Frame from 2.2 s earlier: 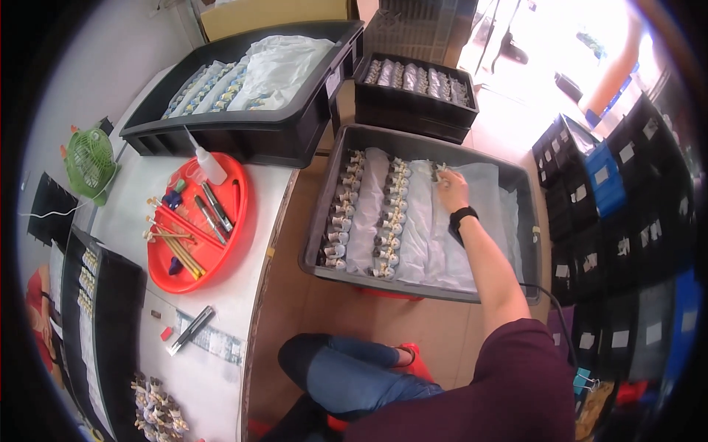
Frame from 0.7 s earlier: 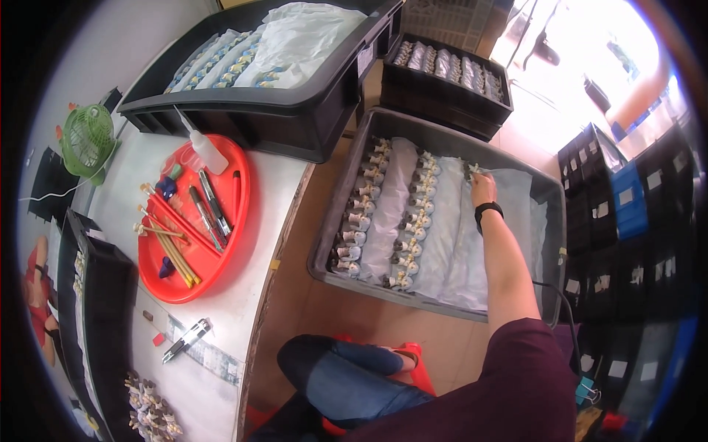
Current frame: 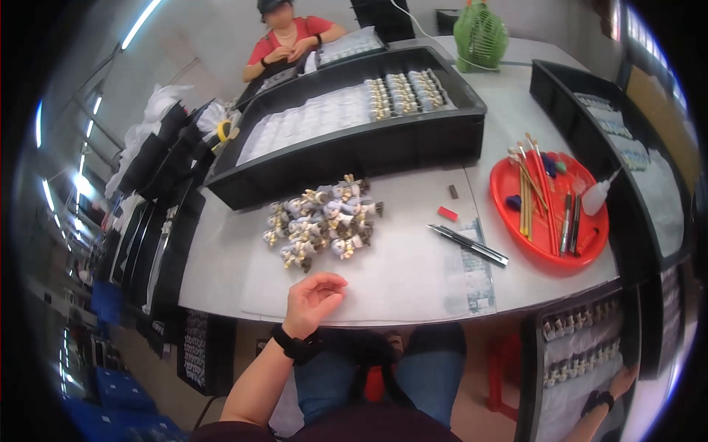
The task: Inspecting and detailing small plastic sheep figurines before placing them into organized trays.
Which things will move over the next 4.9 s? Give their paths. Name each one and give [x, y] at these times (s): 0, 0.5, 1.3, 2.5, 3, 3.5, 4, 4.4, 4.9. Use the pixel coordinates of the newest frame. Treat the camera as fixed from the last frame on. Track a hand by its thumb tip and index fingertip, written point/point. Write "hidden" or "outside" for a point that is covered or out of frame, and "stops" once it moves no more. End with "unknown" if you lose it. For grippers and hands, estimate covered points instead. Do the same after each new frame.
small white sheep figurine: [315, 198] [315, 198] [307, 199] [343, 287] [336, 288] [337, 285] [336, 283] [340, 275] [332, 272]
left hand: [340, 298]/[341, 282] [350, 296]/[354, 287] [312, 210]/[316, 187] [325, 295]/[330, 277] [337, 299]/[336, 276] [341, 297]/[336, 269] [328, 289]/[330, 265] [330, 275]/[340, 257] [326, 277]/[330, 255]
right hand: [627, 369]/[637, 363] [503, 308]/[506, 295] [354, 281]/[356, 273] [367, 273]/[357, 269] [351, 286]/[349, 278] [349, 289]/[350, 278] [352, 287]/[353, 276] [348, 294]/[353, 285] [340, 299]/[348, 281]

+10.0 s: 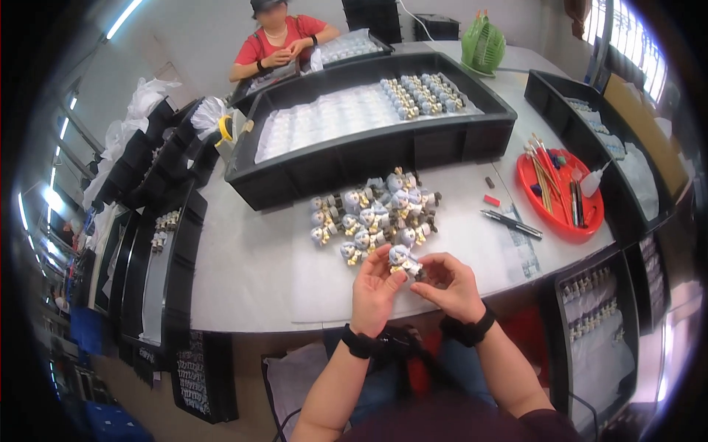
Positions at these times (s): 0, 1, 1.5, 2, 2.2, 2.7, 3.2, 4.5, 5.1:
small white sheep figurine: [405, 261] [405, 262] [405, 262] [406, 263] [405, 265] [404, 264] [416, 261] [617, 340] [611, 339]
left hand: [403, 274]/[390, 245] [401, 275]/[389, 245] [402, 277]/[390, 246] [399, 274]/[391, 249] [393, 269]/[390, 252] [392, 268]/[388, 255] [410, 276]/[398, 256] [388, 270]/[389, 255] [385, 272]/[389, 254]

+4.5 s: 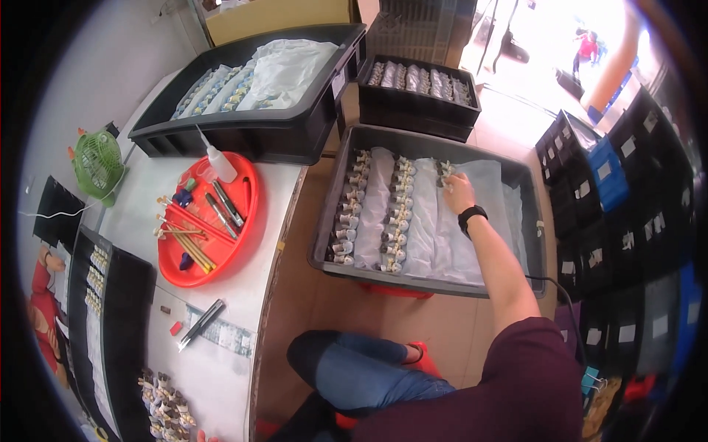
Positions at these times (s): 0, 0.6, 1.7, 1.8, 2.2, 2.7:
left hand: outside/[201, 437] outside/[200, 436] [229, 441]/[216, 437] [228, 441]/[216, 436] [225, 434]/[215, 430] [226, 429]/[218, 424]
right hand: [446, 189]/[444, 181] [447, 187]/[443, 183] [450, 175]/[449, 169] [450, 174]/[452, 169] [419, 148]/[418, 132] [228, 331]/[217, 315]

